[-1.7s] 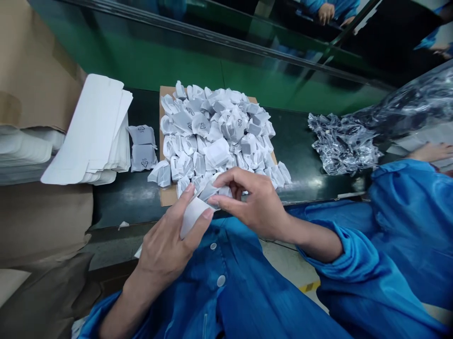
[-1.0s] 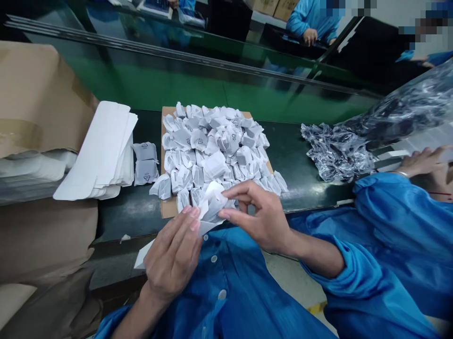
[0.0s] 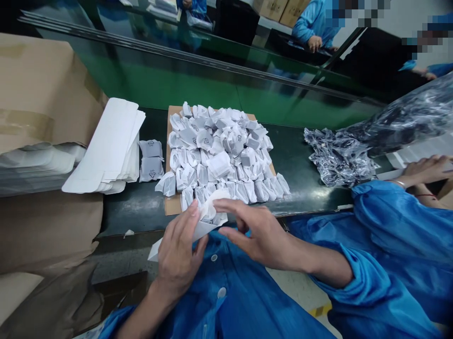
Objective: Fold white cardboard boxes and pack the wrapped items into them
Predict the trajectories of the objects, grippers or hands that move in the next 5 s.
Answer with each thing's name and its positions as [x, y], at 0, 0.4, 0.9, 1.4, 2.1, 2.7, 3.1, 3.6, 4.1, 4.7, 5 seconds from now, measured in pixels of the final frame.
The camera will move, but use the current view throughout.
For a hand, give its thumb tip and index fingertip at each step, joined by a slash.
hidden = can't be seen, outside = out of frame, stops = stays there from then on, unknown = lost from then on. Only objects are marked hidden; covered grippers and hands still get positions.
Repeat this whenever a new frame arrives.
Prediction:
white cardboard box: [195, 226] [217, 256] [277, 171] [299, 166] stops
white cardboard box: [103, 146] [103, 146] [103, 146] [114, 129] [224, 224] [225, 226] [229, 191] [210, 239] [211, 235] [207, 238] [209, 241]
left hand: [206, 230]/[200, 209] [226, 253]/[213, 221] [211, 183]/[172, 140] [116, 158]/[114, 159] [185, 220]/[174, 204] [186, 225]/[189, 223] [203, 262]/[167, 211] [216, 232]/[200, 209] [217, 228]/[203, 208] [212, 232]/[203, 201] [211, 236]/[206, 204]
right hand: [223, 230]/[210, 211] [230, 273]/[220, 256] [265, 198]/[273, 176] [298, 159]/[316, 151] [236, 218]/[225, 213] [233, 235]/[224, 214] [237, 217]/[247, 190] [219, 222]/[208, 212] [210, 219]/[207, 209] [210, 232]/[202, 224] [209, 238]/[201, 227]

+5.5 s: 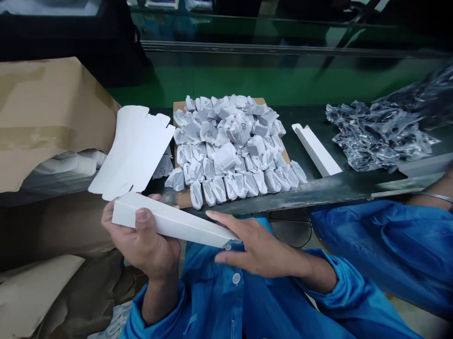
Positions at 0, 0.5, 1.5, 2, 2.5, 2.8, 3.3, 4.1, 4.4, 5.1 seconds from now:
white cardboard box: [172, 222] [205, 227] [207, 226] [210, 230] [212, 227] [217, 239] [228, 252] [227, 261] [225, 259] [228, 267]
small item in white wrapper: [225, 157] [224, 157] [237, 212] [224, 213] [225, 208] [232, 230] [230, 242] [235, 254] [230, 248] [234, 260]
left hand: [152, 208]/[127, 199] [209, 235]/[198, 211] [213, 235]/[229, 235] [222, 237]/[234, 230] [223, 231]/[227, 214] [228, 239]/[219, 211] [222, 244]/[224, 223] [224, 251]/[227, 227] [225, 246]/[227, 225] [226, 254]/[228, 232]
right hand: [215, 255]/[207, 208] [225, 170]/[218, 156] [256, 229]/[250, 197] [242, 222]/[228, 211] [242, 218]/[229, 208] [251, 249]/[238, 238] [250, 267]/[236, 248] [262, 274]/[250, 260] [245, 272]/[239, 260] [255, 281]/[242, 268]

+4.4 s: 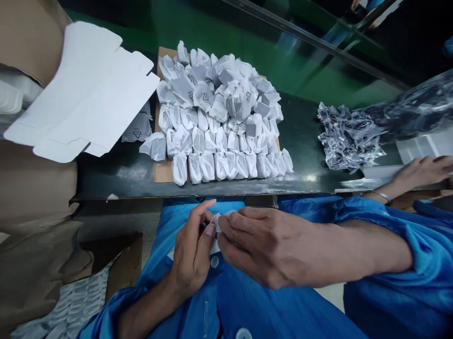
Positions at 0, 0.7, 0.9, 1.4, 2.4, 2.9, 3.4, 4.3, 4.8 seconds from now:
white cardboard box: [211, 239] [213, 247] [212, 245] [200, 242] [344, 134] [339, 145] [339, 145] hidden hidden
white cardboard box: [79, 92] [79, 92] [79, 92] [79, 92] [79, 92] [83, 61] [216, 176] [221, 213] [184, 201]
small item in white wrapper: [219, 228] [222, 240] [218, 237] [211, 234] hidden hidden hidden hidden hidden
left hand: [209, 225]/[215, 204] [210, 234]/[215, 211] [210, 238]/[213, 212] [208, 244]/[208, 208] [200, 130]/[148, 64] [61, 73]/[58, 73] [184, 209]/[139, 153] [174, 199]/[182, 194] [208, 198]/[174, 164]
right hand: [235, 253]/[226, 240] [244, 262]/[229, 248] [233, 257]/[218, 242] [229, 248]/[208, 235] [300, 157]/[329, 147] [294, 146]/[312, 127] [221, 175]/[214, 172] [233, 213]/[225, 192] [204, 243]/[209, 185]

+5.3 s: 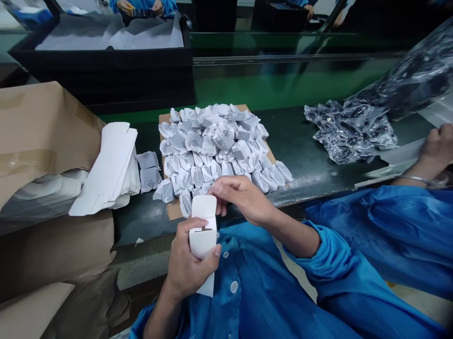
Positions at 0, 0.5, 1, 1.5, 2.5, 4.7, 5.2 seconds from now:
white cardboard box: [203, 240] [202, 242] [199, 251] [153, 247] [195, 248] [251, 191] [300, 148]
white cardboard box: [104, 168] [104, 168] [104, 168] [104, 168] [104, 168] [104, 168] [111, 157]
left hand: [214, 241]/[200, 224] [216, 237]/[181, 206] [209, 244]/[191, 212] [152, 261]/[100, 255] [196, 261]/[167, 230] [235, 223]/[203, 204] [116, 176]/[118, 176]
right hand: [212, 190]/[209, 202] [202, 227]/[195, 223] [205, 248]/[189, 233] [178, 270]/[162, 245] [182, 179]/[185, 161] [249, 198]/[241, 187] [297, 123]/[302, 124]

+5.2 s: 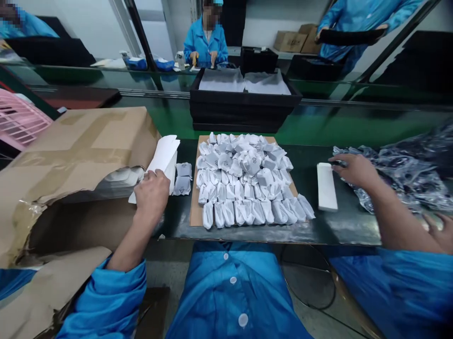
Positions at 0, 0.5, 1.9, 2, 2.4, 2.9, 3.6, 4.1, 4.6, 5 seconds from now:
white cardboard box: [161, 162] [225, 175] [238, 230] [236, 222] [218, 251] [216, 260] [214, 255] [206, 266] [192, 228] [206, 229]
left hand: [162, 177]/[161, 178] [233, 233]/[235, 216] [180, 244]/[175, 219] [204, 277]/[188, 227] [229, 246]/[211, 213] [228, 251]/[218, 228] [225, 257]/[214, 221] [219, 266]/[208, 228] [201, 240]/[177, 214] [205, 232]/[199, 213]
right hand: [323, 162]/[328, 164] [231, 201]/[225, 194] [256, 244]/[260, 223] [253, 240]/[259, 219] [231, 247]/[225, 226] [220, 228]/[221, 225] [225, 252]/[215, 243] [216, 260]/[204, 250] [219, 263]/[210, 233] [248, 165]/[247, 147]

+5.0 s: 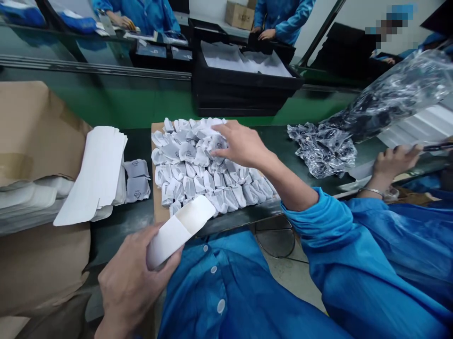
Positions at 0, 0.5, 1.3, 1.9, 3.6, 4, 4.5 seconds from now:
white cardboard box: [177, 232] [171, 227] [185, 225] [181, 240] [280, 172] stops
white cardboard box: [92, 175] [92, 175] [92, 175] [92, 175] [88, 160] [179, 158] [188, 219]
small item in white wrapper: [220, 142] [225, 142] [240, 129] [206, 215] hidden hidden hidden
left hand: [175, 237]/[163, 219] [178, 235]/[147, 204] [187, 235]/[171, 209] [181, 241]/[209, 233] [107, 183]/[107, 176] [180, 212]/[169, 192] [158, 218]/[163, 210]
right hand: [214, 152]/[210, 131] [238, 152]/[223, 150] [237, 128]/[236, 122] [214, 214]/[207, 205] [282, 132]/[292, 136] [170, 188]/[170, 171] [210, 231]/[200, 188]

